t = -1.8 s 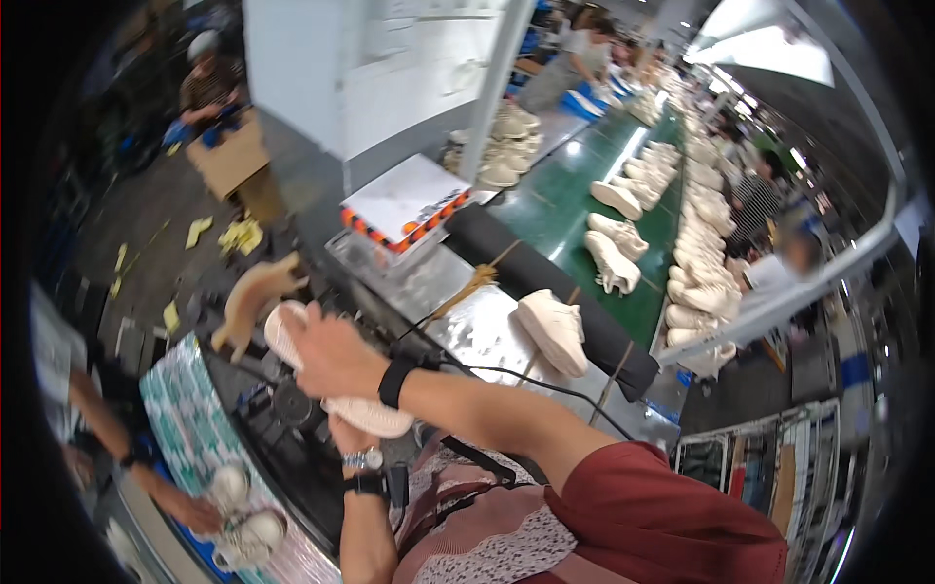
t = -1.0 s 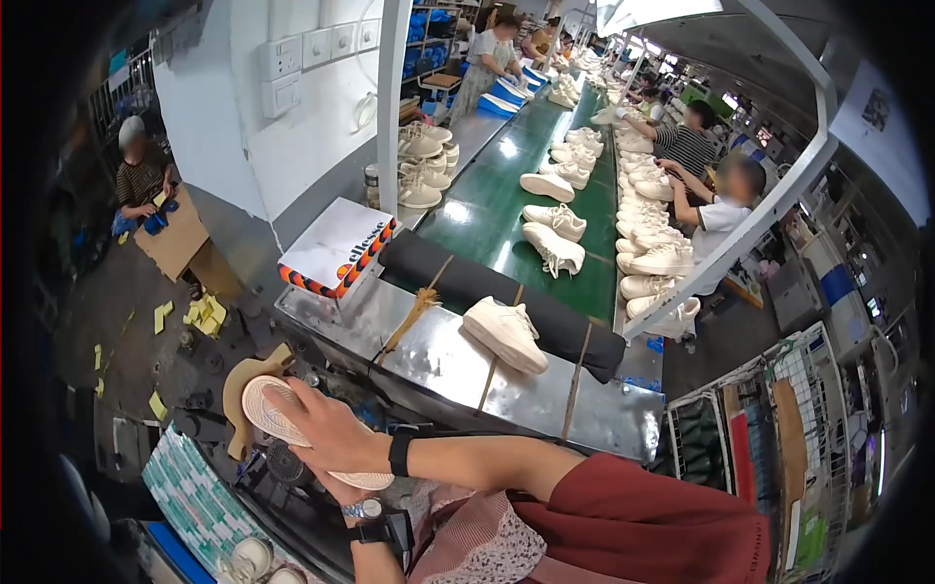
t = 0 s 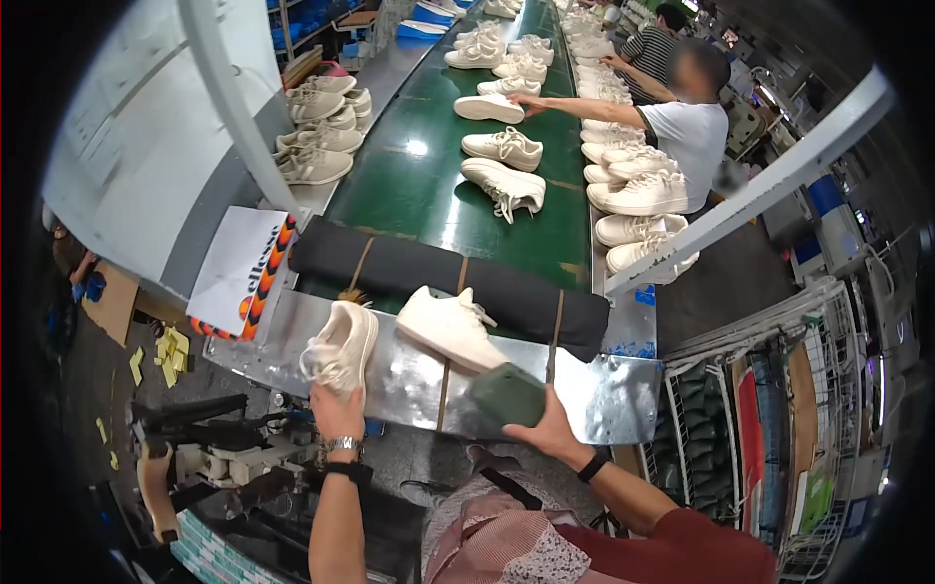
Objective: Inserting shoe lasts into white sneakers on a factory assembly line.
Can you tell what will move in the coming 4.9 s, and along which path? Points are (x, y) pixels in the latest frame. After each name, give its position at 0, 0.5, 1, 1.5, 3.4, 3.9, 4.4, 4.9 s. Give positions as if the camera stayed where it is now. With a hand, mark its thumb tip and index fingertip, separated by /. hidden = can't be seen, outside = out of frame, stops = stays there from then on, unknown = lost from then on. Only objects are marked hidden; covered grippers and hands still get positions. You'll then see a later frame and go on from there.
white sneaker: (343, 350) (370, 334) (370, 334) (370, 334) (370, 334) (370, 334) (370, 334) (456, 244)
white sneaker: (450, 330) (446, 320) (334, 444) (240, 511) (269, 486) (378, 582) (406, 381) (478, 282)
green shoe last: (508, 397) hidden hidden hidden (555, 409) (555, 409) (555, 409) (546, 413)
green shoe last: hidden hidden hidden hidden hidden (247, 532) (516, 338) (544, 377)
left hand: (354, 393)/(322, 379) (390, 398)/(351, 376) (330, 463)/(341, 431) unknown
right hand: (503, 432)/(525, 390) (462, 365)/(474, 311) (344, 465)/(320, 373) (251, 531)/(192, 474) (281, 541)/(219, 504) (240, 527)/(245, 528) (525, 377)/(537, 331) (557, 426)/(577, 415)

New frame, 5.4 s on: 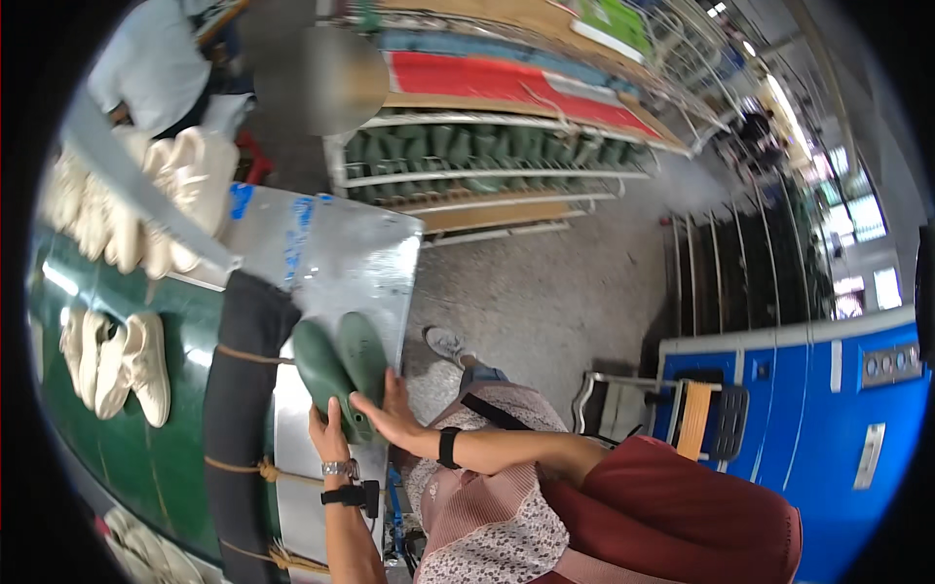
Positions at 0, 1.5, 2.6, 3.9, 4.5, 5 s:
white sneaker: hidden hidden (656, 581) outside outside outside
white sneaker: hidden hidden (618, 580) (329, 535) stops
left hand: (335, 402)/(330, 397) (583, 247)/(571, 229) (625, 539)/(631, 540) outside outside (491, 583)/(472, 575)
right hand: (358, 396)/(396, 370) (573, 196)/(582, 186) (605, 574)/(599, 577) outside outside outside

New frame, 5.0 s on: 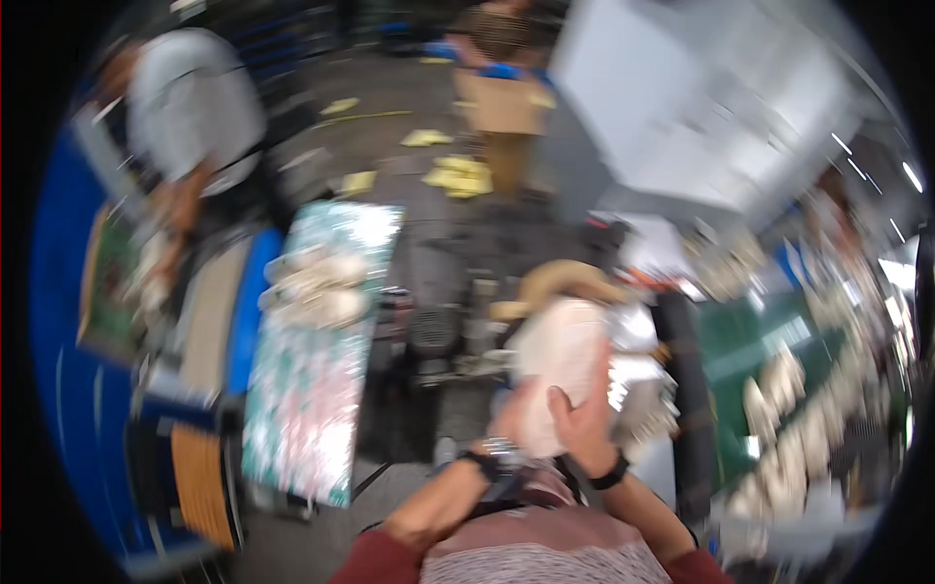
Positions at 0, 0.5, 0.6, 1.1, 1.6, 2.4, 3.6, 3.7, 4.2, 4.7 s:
white sneaker: (558, 368) (536, 395) (566, 349) (638, 356) (638, 356) (638, 356) (638, 356) (638, 356) (707, 387) (752, 428)
white sneaker: (646, 409) (646, 409) (646, 409) (634, 415) (583, 390) (559, 349) (596, 430) (615, 420) (665, 388) (733, 398)
green shoe last: hidden (546, 362) (593, 369) (657, 483) (669, 489) stops
green shoe last: hidden (723, 398) (723, 398) (721, 396) hidden hidden (829, 434) (813, 446) (719, 520) (690, 508)
left hand: (530, 398)/(537, 395) (480, 419)/(477, 399) (507, 385)/(512, 366) (631, 427)/(613, 397) (573, 385)/(573, 377) (473, 392)/(502, 418) (595, 434)/(595, 400) (613, 427)/(614, 390) (676, 383)/(695, 367) (637, 446)/(634, 443)
right hand: (551, 386)/(594, 343) (560, 365)/(537, 335) (580, 413)/(601, 363) (646, 490)/(677, 486) (594, 395)/(629, 352) (519, 353)/(555, 295) (668, 448)/(705, 433) (683, 455)/(717, 451) (645, 453)/(674, 451) (618, 487)/(585, 496)

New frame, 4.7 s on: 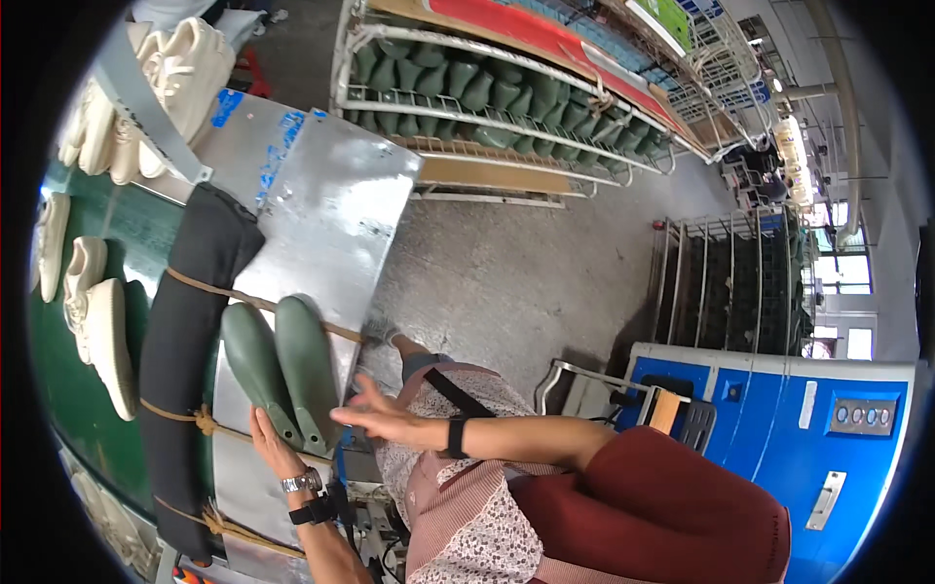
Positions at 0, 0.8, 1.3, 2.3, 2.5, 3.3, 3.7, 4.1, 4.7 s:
white sneaker: (541, 579) (541, 579) (541, 579) (541, 579) (535, 577) (552, 511) outside outside outside
white sneaker: outside outside outside outside outside (464, 578) (270, 514) stops
green shoe last: (307, 372) (592, 185) hidden hidden hidden hidden hidden hidden hidden
green shoe last: (259, 369) (565, 197) hidden hidden hidden hidden hidden hidden hidden
green shoe last: hidden hidden hidden outside (580, 578) (578, 532) outside hidden hidden
green shoe last: hidden hidden hidden outside outside (444, 583) (249, 507) stops
left hand: (262, 408)/(258, 400) (564, 221)/(545, 188) (508, 165)/(494, 173) (550, 551)/(559, 551) outside/(556, 579) (569, 513)/(567, 514) (480, 581)/(486, 583) outside (423, 559)/(409, 567)
right hand: (335, 418)/(357, 381) (587, 207)/(589, 204) (572, 168)/(571, 163) (449, 410)/(425, 414) (515, 573)/(495, 583) (430, 576)/(426, 582) (291, 540)/(274, 519) outside outside

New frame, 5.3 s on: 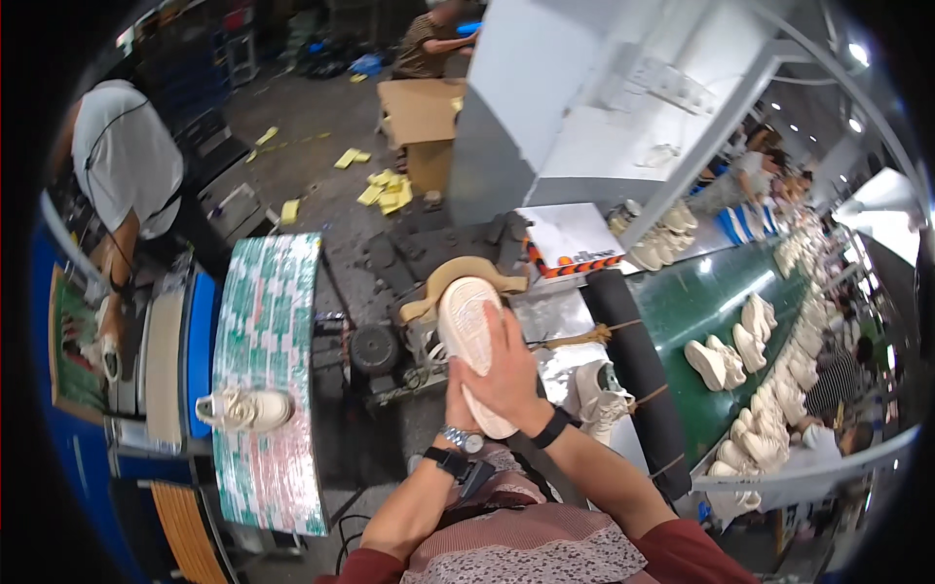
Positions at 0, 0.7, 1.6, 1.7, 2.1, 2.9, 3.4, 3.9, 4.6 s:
white sneaker: (476, 350) (438, 428) (576, 346) (576, 346) (576, 346) (576, 346) (576, 346) (576, 346) (584, 347)
white sneaker: (600, 399) (600, 399) (617, 410) (620, 414) (481, 338) (481, 340) (434, 412) (413, 455) (557, 376)
green shoe last: hidden (457, 356) (651, 431) (643, 446) stops
green shoe last: (601, 377) (601, 377) (614, 378) (609, 375) hidden hidden (452, 319) (504, 360) (636, 443)
left hand: (451, 360)/(486, 343) (423, 442)/(410, 418) (613, 421)/(608, 409) (602, 418)/(594, 408) (444, 334)/(454, 344) (446, 347)/(467, 332) (406, 404)/(437, 399) (415, 446)/(411, 421) (573, 379)/(568, 358)
right hand: (461, 361)/(492, 303) (478, 341)/(435, 334) (651, 435)/(633, 428) (639, 413)/(608, 402) (480, 327)/(505, 281) (452, 358)/(480, 293) (503, 404)/(519, 364) (497, 397)/(494, 332) (610, 438)/(642, 435)

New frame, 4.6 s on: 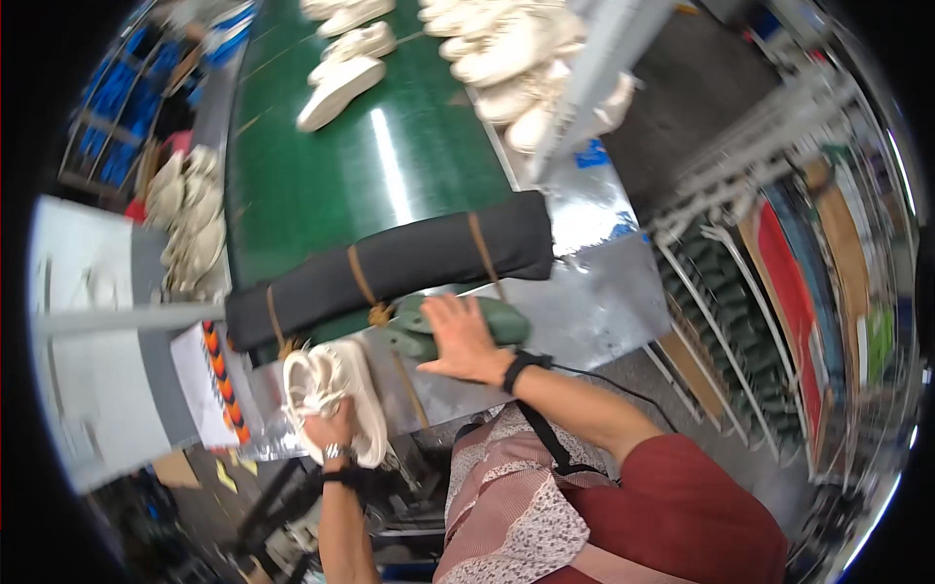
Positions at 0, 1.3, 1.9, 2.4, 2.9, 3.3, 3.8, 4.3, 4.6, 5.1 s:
white sneaker: (307, 401) (376, 158) hidden hidden hidden hidden hidden hidden hidden hidden
white sneaker: (351, 401) (365, 190) stops
white sneaker: outside outside outside outside outside outside outside outside outside (412, 580)
white sneaker: hidden hidden hidden hidden hidden hidden outside outside outside (365, 425)
green shoe last: (497, 320) (455, 371) (669, 444) (747, 422) hidden hidden hidden hidden hidden hidden
green shoe last: (435, 330) (448, 320) (667, 434) (737, 433) hidden hidden hidden hidden hidden hidden
left hand: (349, 400)/(327, 397) (409, 326)/(413, 309) (642, 472)/(645, 430) (729, 437)/(734, 413) (718, 410)/(708, 408) (703, 371)/(701, 360) (493, 580)/(484, 581) outside outside outside
right hand: (424, 362)/(428, 305) (426, 397)/(468, 394) (649, 473)/(665, 451) (745, 428)/(764, 429) (727, 432)/(736, 432) (676, 455)/(681, 443) (605, 461)/(597, 449) outside outside (368, 377)/(362, 363)

